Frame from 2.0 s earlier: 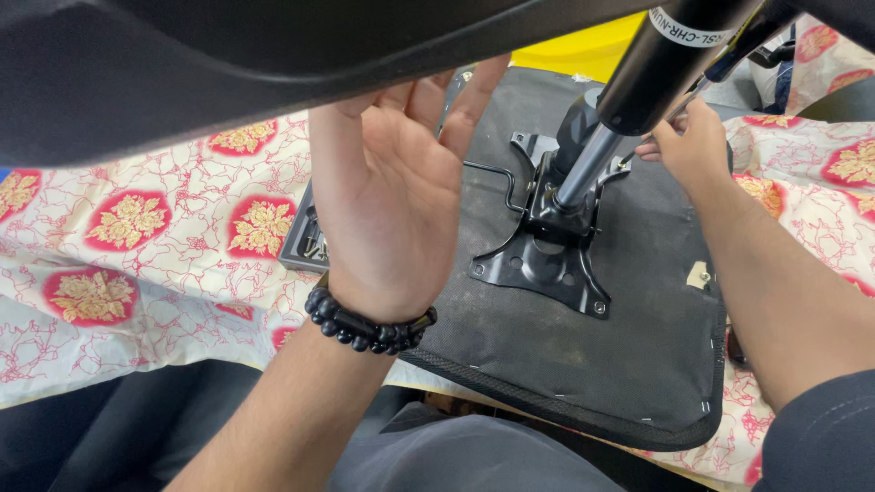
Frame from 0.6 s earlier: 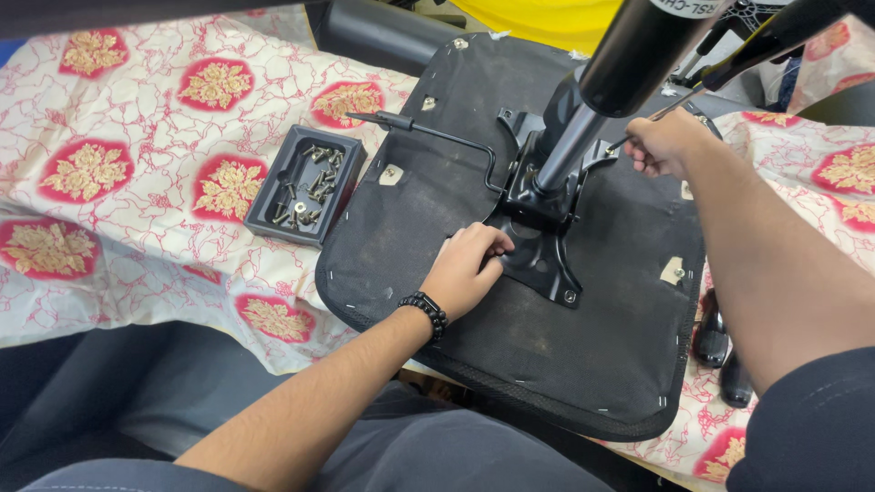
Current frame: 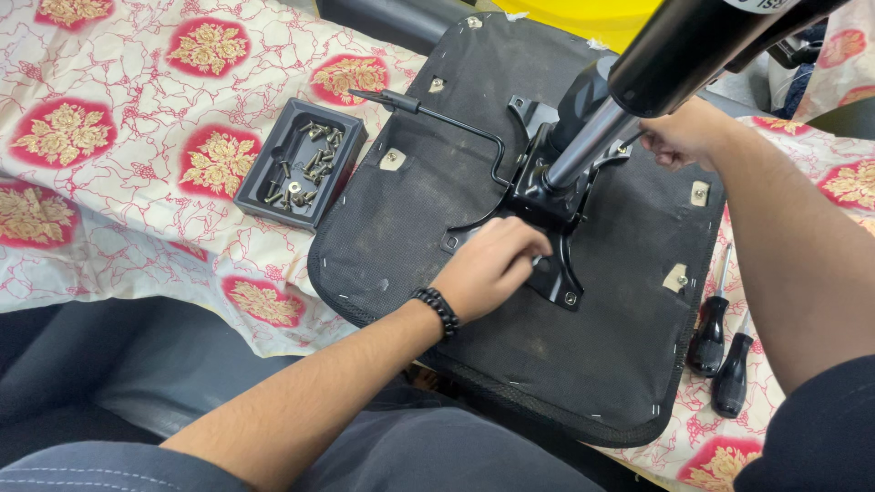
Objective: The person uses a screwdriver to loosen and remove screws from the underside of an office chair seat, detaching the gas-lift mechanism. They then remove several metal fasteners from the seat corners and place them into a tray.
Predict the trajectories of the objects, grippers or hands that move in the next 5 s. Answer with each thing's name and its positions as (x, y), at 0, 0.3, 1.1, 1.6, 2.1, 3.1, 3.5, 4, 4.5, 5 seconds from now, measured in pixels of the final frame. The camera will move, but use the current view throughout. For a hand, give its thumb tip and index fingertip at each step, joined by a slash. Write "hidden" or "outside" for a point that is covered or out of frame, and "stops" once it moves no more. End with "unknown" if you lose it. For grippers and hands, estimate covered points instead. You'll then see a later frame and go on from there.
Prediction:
long black-handled screwdriver: (733, 66) (723, 79) (751, 90) (752, 88) (745, 90) (732, 94) (739, 77) (732, 74) (726, 86) (749, 69)
left hand: (526, 257)/(541, 248) (642, 206)/(665, 173) (620, 250)/(614, 215) (620, 246)/(613, 221) (627, 250)/(620, 229) (676, 134)/(671, 110) (746, 108)/(730, 59) (737, 95)/(726, 87) (729, 105)/(715, 98) (696, 128)/(712, 90)
right hand: (635, 115)/(643, 136) (632, 115)/(644, 138) (652, 92)/(654, 142) (660, 88)/(648, 138) (632, 104)/(628, 132) (632, 138)/(628, 130) (640, 131)/(634, 109) (728, 116)/(713, 107) (763, 41)/(766, 47) (738, 60)/(769, 67)

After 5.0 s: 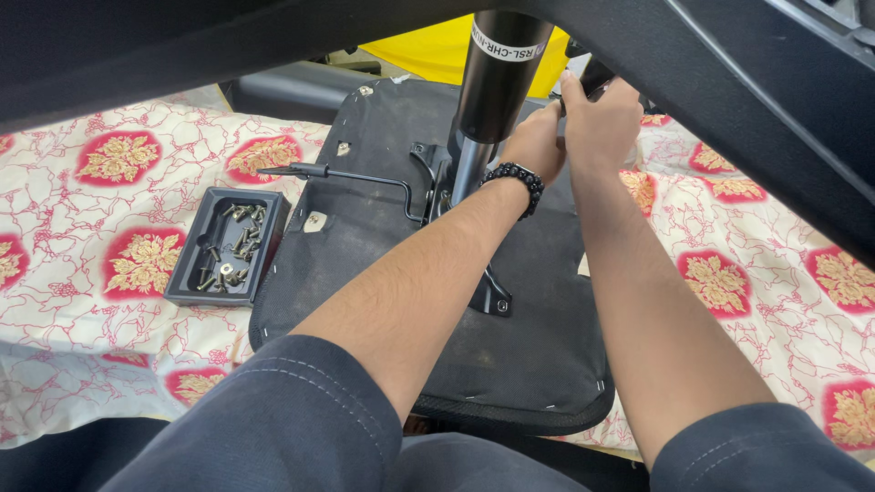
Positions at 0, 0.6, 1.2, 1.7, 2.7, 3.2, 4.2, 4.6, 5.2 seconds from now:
long black-handled screwdriver: (581, 85) (568, 88) (567, 103) (578, 119) (572, 98) (597, 91) (573, 103) (579, 104) (594, 98)
metal screw: hidden (503, 163) (497, 167) (503, 165) (502, 163) (503, 162) (517, 169) (521, 167) (531, 165)
left hand: (558, 136)/(562, 104) (524, 289)/(528, 236) (525, 276)/(532, 226) (520, 280)/(527, 232) (494, 309)/(516, 261) (491, 306)/(515, 259) (478, 305)/(504, 265) (474, 306)/(500, 267) (482, 294)/(508, 262)
right hand: (569, 79)/(593, 81) (561, 69)/(570, 66) (563, 88)/(563, 92) (566, 99)/(569, 102) (558, 86)/(562, 86) (586, 93)/(607, 86) (543, 127)/(540, 135) (542, 123)/(548, 145) (548, 123)/(545, 134)

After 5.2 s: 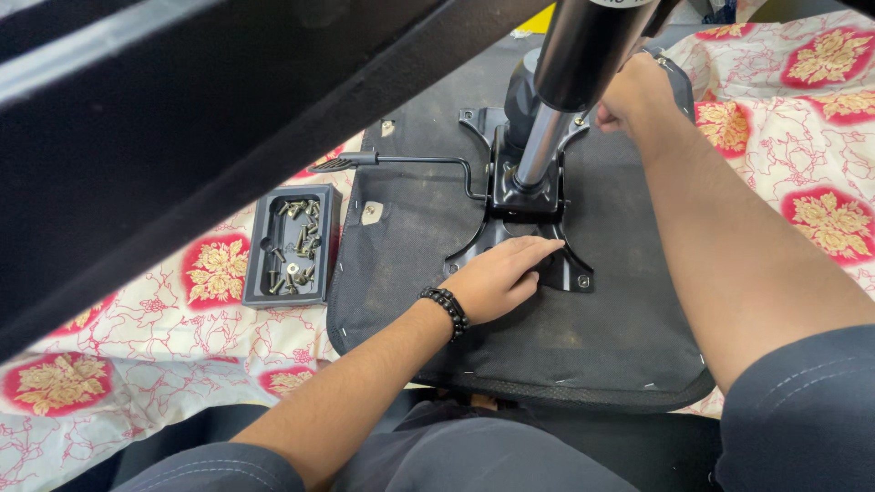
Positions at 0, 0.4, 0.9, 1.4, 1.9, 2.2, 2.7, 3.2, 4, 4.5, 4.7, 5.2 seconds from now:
long black-handled screwdriver: (654, 27) (626, 42) (636, 45) (643, 41) (644, 61) (656, 66) (671, 67) (672, 61) (658, 30) (660, 29) (661, 28) (669, 26)
right hand: (598, 68)/(595, 82) (592, 76)/(592, 100) (568, 77)/(585, 103) (581, 77)/(596, 101) (580, 98)/(589, 108) (587, 103)/(593, 103) (594, 102)/(595, 104) (590, 91)/(600, 97) (581, 81)/(579, 97) (594, 74)/(588, 88) (600, 73)/(597, 83) (599, 76)/(595, 91)

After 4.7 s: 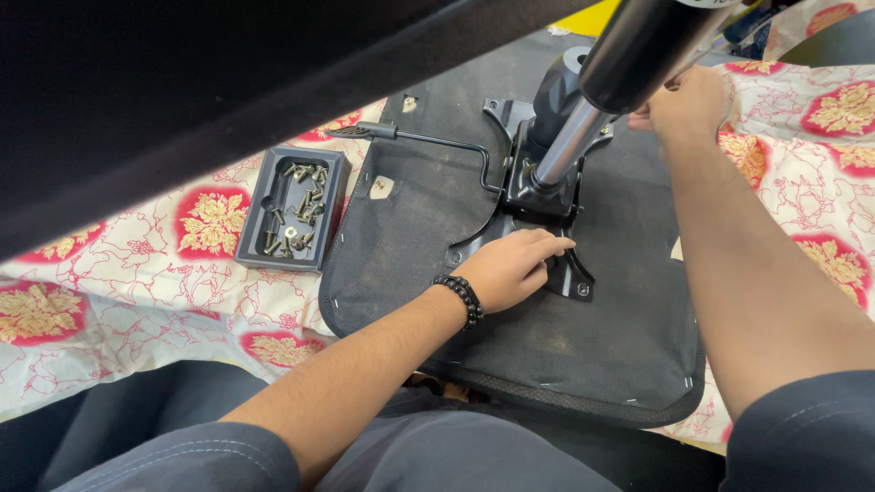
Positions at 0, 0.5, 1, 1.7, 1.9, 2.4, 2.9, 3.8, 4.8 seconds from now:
long black-handled screwdriver: (718, 41) (726, 39) (714, 40) (708, 35) (707, 33) (707, 61) (761, 210) hidden hidden
left hand: (543, 266)/(569, 242) (542, 267)/(568, 244) (540, 267)/(567, 243) (540, 267)/(566, 242) (541, 266)/(567, 243) (540, 270)/(569, 247) (544, 271)/(572, 249) (540, 299)/(560, 266) (538, 294)/(562, 263)
right hand: (645, 78)/(639, 88) (644, 82)/(636, 96) (642, 85)/(635, 85) (622, 78)/(613, 92) (626, 79)/(614, 93) (642, 88)/(628, 108) (757, 242)/(764, 270) (683, 187)/(686, 186) (591, 117)/(601, 106)

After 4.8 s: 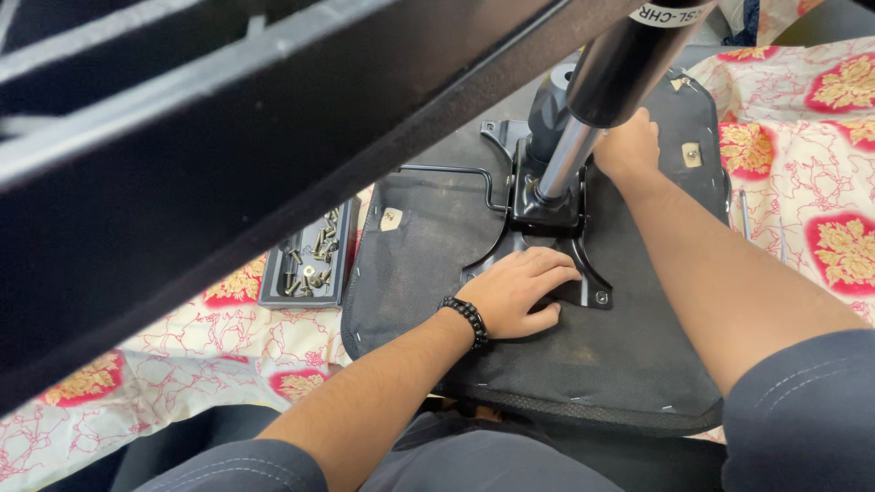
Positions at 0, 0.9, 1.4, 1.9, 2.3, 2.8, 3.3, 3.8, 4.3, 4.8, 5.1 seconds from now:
right hand: (591, 124)/(600, 111) (602, 141)/(614, 136) (599, 139)/(600, 137) (600, 138)/(599, 132) (600, 139)/(599, 131) (598, 135)/(615, 128) (592, 135)/(611, 136) (596, 135)/(606, 133) (595, 133)/(614, 128) stops

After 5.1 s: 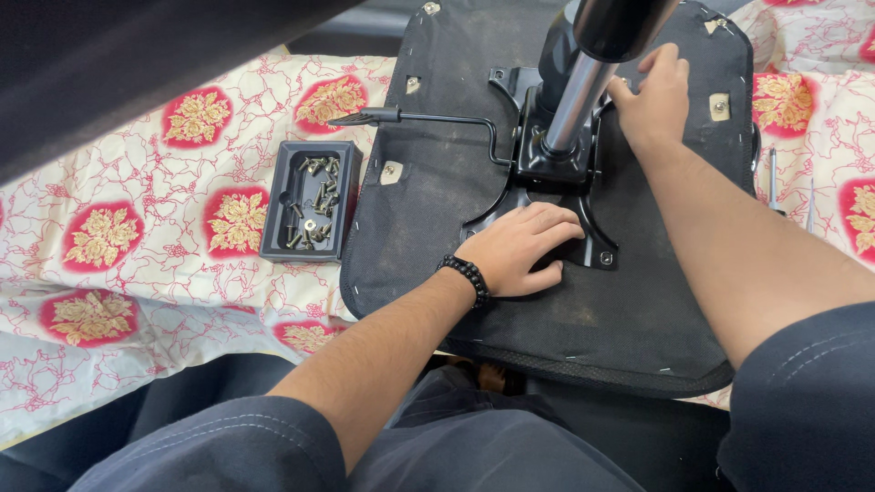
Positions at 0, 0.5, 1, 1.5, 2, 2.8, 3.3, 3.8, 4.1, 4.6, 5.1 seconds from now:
right hand: (615, 85)/(640, 79) (615, 86)/(634, 90) (616, 91)/(628, 82) (612, 84)/(624, 79) (615, 83)/(625, 80) (606, 84)/(626, 74) (607, 80)/(630, 68) (613, 80)/(616, 73) (618, 78)/(635, 84) (616, 85)/(631, 84) (615, 80)/(635, 78)

